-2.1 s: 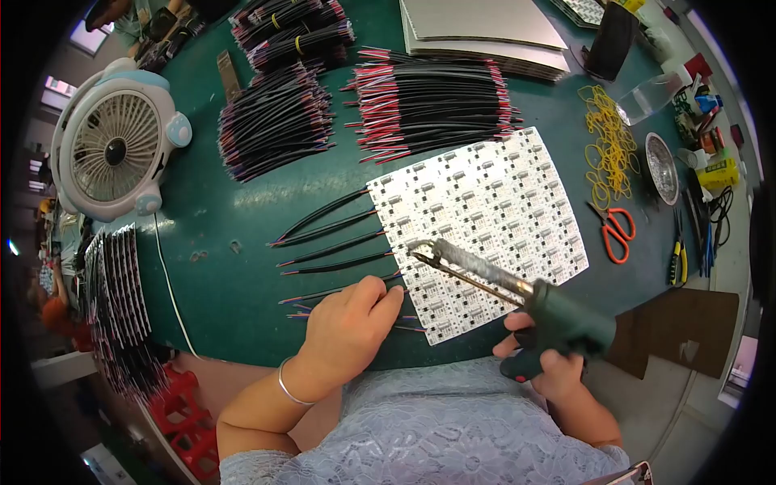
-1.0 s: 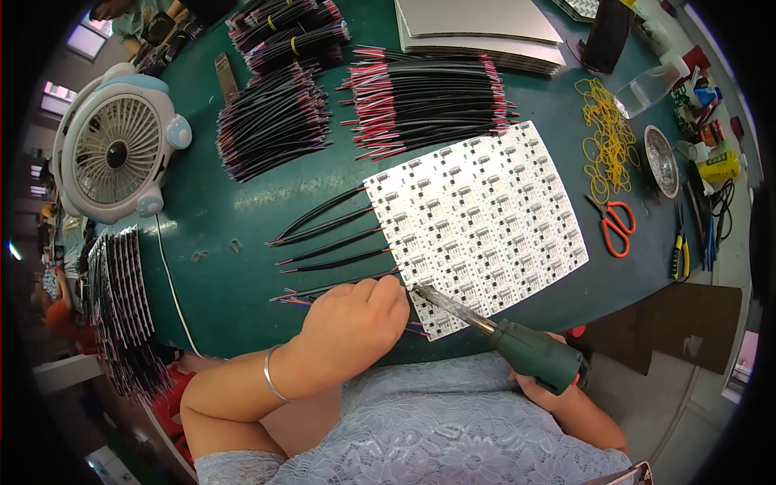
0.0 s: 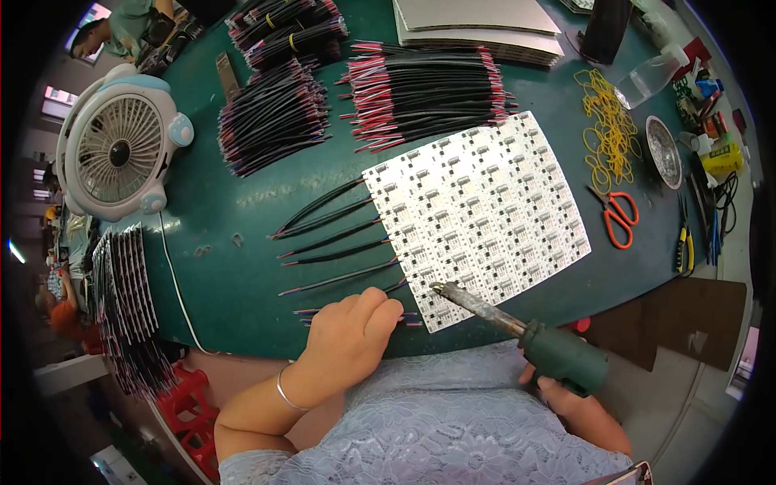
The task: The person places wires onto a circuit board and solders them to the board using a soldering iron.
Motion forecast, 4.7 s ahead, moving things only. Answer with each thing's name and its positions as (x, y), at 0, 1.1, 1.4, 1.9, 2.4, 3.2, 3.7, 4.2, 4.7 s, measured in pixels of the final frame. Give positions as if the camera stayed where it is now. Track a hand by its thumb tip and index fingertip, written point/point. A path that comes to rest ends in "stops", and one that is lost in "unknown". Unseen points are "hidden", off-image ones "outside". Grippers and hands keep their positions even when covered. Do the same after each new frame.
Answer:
green soldering gun: (536, 338) (521, 336) (534, 303) (540, 303) (509, 332) (556, 313) (519, 337) (510, 335) (524, 335)
black wire with blue and brown tips: (349, 302) (347, 300) (344, 300) (340, 296) (340, 292) (341, 283) stops
left hand: (392, 325)/(395, 304) (396, 316)/(401, 300) (391, 314)/(399, 302) (388, 317)/(400, 301) (388, 314)/(401, 298) (389, 327)/(398, 304) (393, 315)/(405, 305) (393, 313)/(404, 304) (387, 310)/(401, 301)
right hand: (530, 375)/(525, 356) (515, 374)/(518, 350) (527, 362)/(528, 291) (536, 355)/(525, 295) (512, 373)/(513, 353) (553, 362)/(549, 308) (521, 377)/(518, 359) (517, 371)/(513, 352) (526, 370)/(523, 354)

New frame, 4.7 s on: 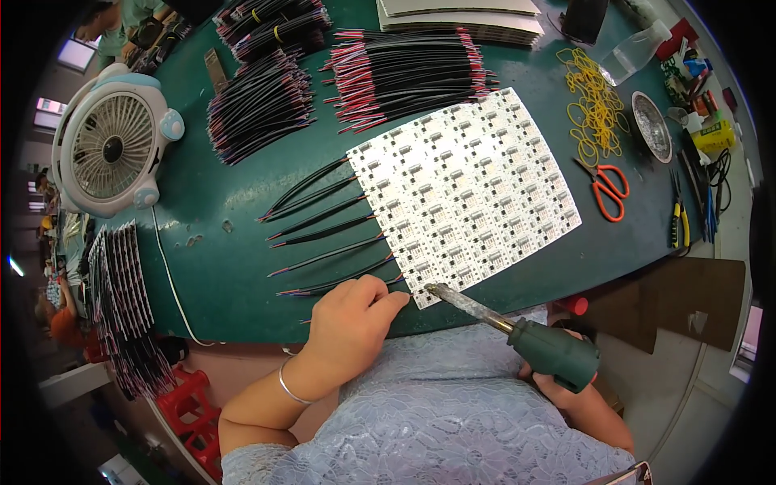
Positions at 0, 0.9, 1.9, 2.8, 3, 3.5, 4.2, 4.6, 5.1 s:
green soldering gun: (524, 335) (578, 313) (561, 314) (472, 280) (472, 277) (462, 312) (465, 305) (462, 314) (465, 308)
bunch of black wires with red and white tips: hidden hidden (398, 149) (312, 293) (311, 287) (318, 298) (319, 296) (318, 290) (316, 288)
black wire with blue and brown tips: (356, 312) (362, 317) (341, 387) stops
left hand: (387, 309)/(401, 301) (400, 319)/(407, 311) (410, 156)/(409, 147) (340, 296)/(351, 279) (345, 291)/(353, 276) (345, 298)/(359, 279) (345, 297)/(358, 279) (346, 290)/(358, 279) (345, 287)/(356, 279)
right hand: (526, 370)/(522, 354) (550, 378)/(551, 327) (559, 358)/(559, 321) (466, 329)/(466, 294) (473, 320)/(468, 294) (465, 352)/(461, 330) stops

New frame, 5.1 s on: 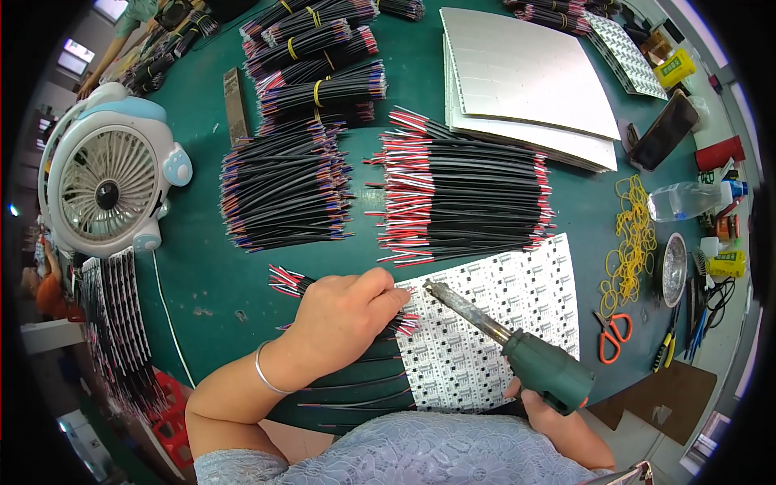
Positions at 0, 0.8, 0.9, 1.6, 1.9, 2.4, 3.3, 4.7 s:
green soldering gun: (518, 346) (505, 352) (512, 349) (501, 340) (547, 333) (541, 356) (523, 362) (511, 361)
bunch of black wires with red and white tips: (342, 304) (344, 308) (343, 308) (341, 308) (340, 310) (347, 336) (345, 334) (345, 329)
left hand: (382, 306)/(399, 298) (391, 313)/(402, 300) (391, 314)/(403, 298) (390, 314)/(406, 298) (388, 315)/(404, 298) (388, 347)/(404, 329) (380, 337)/(400, 321) (394, 332)/(410, 318)
right hand: (507, 395)/(506, 375) (501, 398)/(504, 375) (505, 396)/(506, 374) (501, 392)/(502, 370) (541, 383)/(535, 342) (533, 407)/(529, 361) (517, 400)/(513, 382) (501, 404)/(504, 388)

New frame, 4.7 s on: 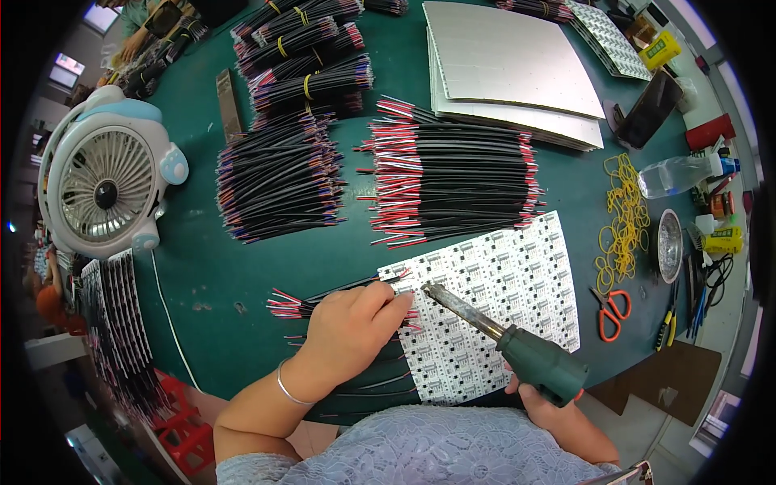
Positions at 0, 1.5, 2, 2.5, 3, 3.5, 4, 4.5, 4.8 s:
green soldering gun: (510, 342) (500, 342) (506, 346) (502, 349) (506, 347) (565, 297) (546, 338) (529, 348) (519, 356)
bunch of black wires with red and white tips: (342, 315) (341, 309) (342, 309) (344, 307) (345, 307) (318, 327) (351, 329) stops
left hand: (391, 316)/(406, 301) (393, 313)/(405, 300) (389, 311)/(406, 299) (394, 310)/(408, 303) (391, 312)/(409, 304) (372, 336)/(383, 320) (395, 329)/(407, 316) (388, 327)/(403, 312) (397, 329)/(409, 315)
right hand: (503, 387)/(505, 370) (501, 388)/(505, 364) (505, 391)/(506, 370) (504, 395)/(503, 372) (513, 390)/(515, 366) (571, 342)/(546, 321) (550, 386)/(539, 345) (520, 391)/(516, 375) (512, 395)/(513, 367)

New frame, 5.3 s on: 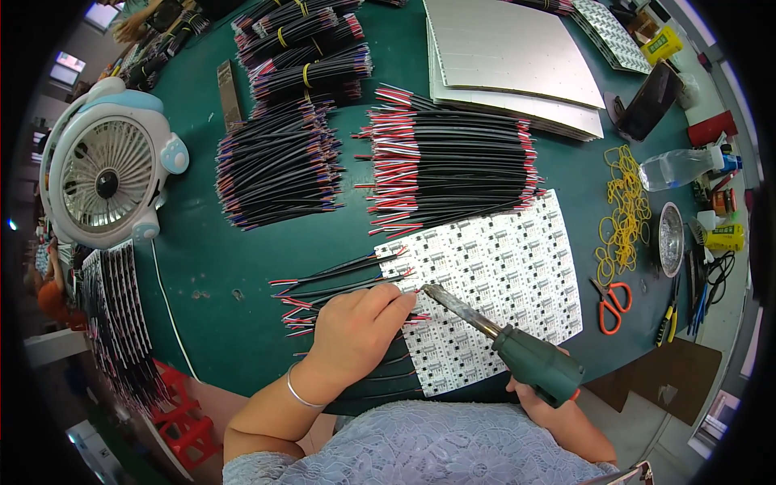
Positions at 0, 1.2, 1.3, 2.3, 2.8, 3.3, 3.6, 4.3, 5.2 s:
green soldering gun: (507, 342) (506, 339) (507, 339) (515, 345) (516, 344) (535, 340) (521, 354) (509, 352) (749, 311)
bunch of black wires with red and white tips: (350, 319) (349, 316) (349, 315) (350, 317) (349, 318) (352, 316) (352, 318) (352, 316) (311, 327)
left hand: (393, 314)/(409, 300) (399, 313)/(411, 298) (399, 313)/(411, 297) (397, 315)/(411, 301) (396, 314)/(410, 301) (396, 312)/(412, 302) (401, 313)/(411, 300) (396, 313)/(414, 302) (342, 323)/(343, 311)
right hand: (504, 385)/(505, 367) (505, 385)/(506, 363) (507, 383)/(508, 361) (509, 388)/(510, 369) (513, 385)/(512, 360) (533, 388)/(527, 342) (512, 398)/(516, 369) (513, 389)/(511, 370) unknown

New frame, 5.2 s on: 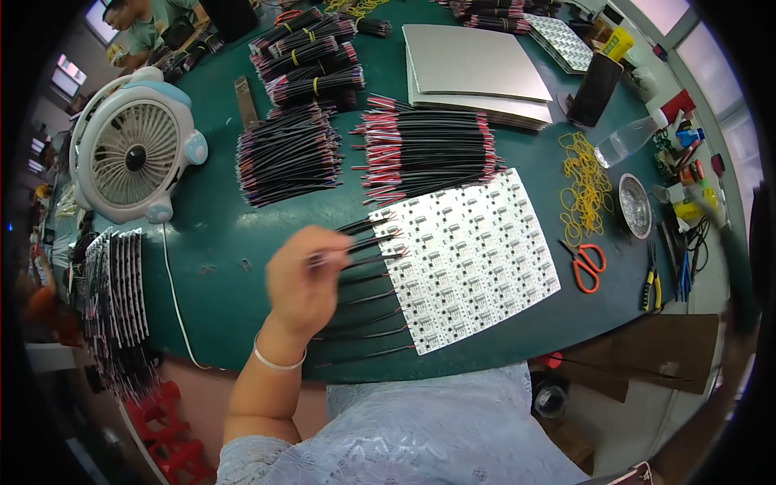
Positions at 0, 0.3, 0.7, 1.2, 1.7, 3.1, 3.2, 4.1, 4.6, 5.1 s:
green soldering gun: (725, 242) (603, 275) (539, 323) (516, 317) (522, 308) (503, 319) (514, 316) (515, 315) (507, 321) (516, 320)
bunch of black wires with red and white tips: (318, 259) (276, 268) (354, 306) stops
left hand: (344, 256)/(345, 244) (282, 263)/(284, 238) (381, 304)/(395, 285) (388, 293)/(399, 280) (391, 292)/(404, 275) (395, 295)/(407, 280) stops
right hand: (733, 308)/(737, 292) (609, 323)/(605, 289) (541, 360)/(535, 334) (521, 351)/(512, 326) (522, 350)/(511, 321) (504, 354)/(502, 337) (509, 353)/(503, 333) (509, 356)/(506, 335) (511, 359)/(508, 340) (509, 358)/(505, 342)

